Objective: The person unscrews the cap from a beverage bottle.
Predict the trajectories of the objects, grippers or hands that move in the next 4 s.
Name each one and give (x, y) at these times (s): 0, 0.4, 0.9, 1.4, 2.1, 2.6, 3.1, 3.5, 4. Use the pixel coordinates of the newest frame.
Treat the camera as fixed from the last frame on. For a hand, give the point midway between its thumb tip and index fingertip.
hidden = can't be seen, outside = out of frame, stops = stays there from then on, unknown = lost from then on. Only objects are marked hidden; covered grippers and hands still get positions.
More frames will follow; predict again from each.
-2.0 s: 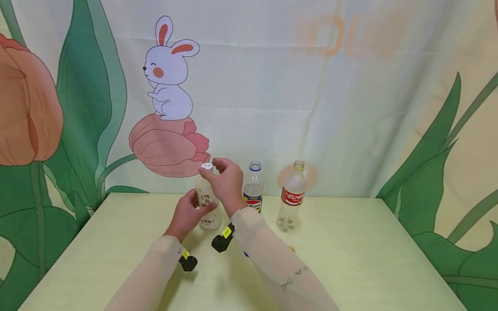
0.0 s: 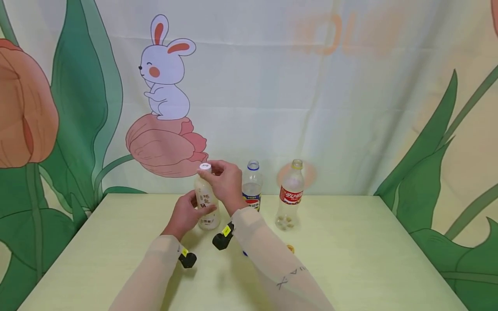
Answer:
cream milk tea bottle: (207, 200) (205, 202) (210, 210) (230, 220) (248, 235) (254, 236) stops
white bottle cap: (205, 167) (205, 168) (208, 173) (227, 181) (250, 194) (256, 195) (259, 195) (258, 194) (258, 199)
left hand: (211, 194) (210, 195) (214, 202) (234, 212) (250, 226) (256, 227) (257, 228) stops
right hand: (203, 165) (202, 166) (204, 173) (221, 181) (239, 192) (245, 193) stops

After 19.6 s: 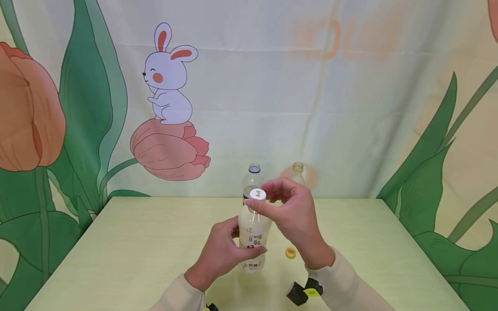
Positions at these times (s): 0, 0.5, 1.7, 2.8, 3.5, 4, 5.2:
cream milk tea bottle: (254, 234) (253, 234) (252, 233) (251, 233) (239, 228) (222, 210) (213, 198)
white bottle cap: (258, 195) (257, 195) (255, 195) (256, 194) (251, 191) (238, 209) (207, 245)
left hand: (256, 228) (256, 228) (254, 228) (254, 228) (242, 221) (224, 205) (217, 193)
right hand: (248, 192) (248, 190) (245, 191) (245, 192) (241, 188) (231, 205) (205, 238)

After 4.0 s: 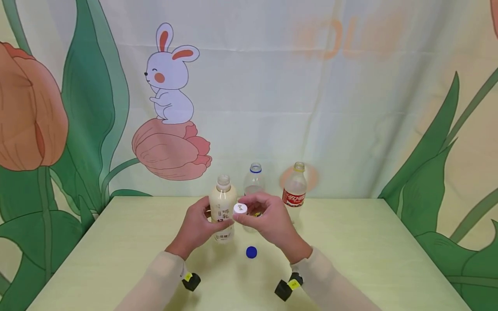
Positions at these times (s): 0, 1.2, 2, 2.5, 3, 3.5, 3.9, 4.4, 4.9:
cream milk tea bottle: (223, 210) (214, 198) stops
white bottle cap: (240, 209) (209, 245) (205, 250) stops
left hand: (226, 204) (219, 193) stops
right hand: (232, 204) (207, 237) (203, 244) (203, 244) (204, 243) (204, 244) (204, 245) (205, 244) (207, 238)

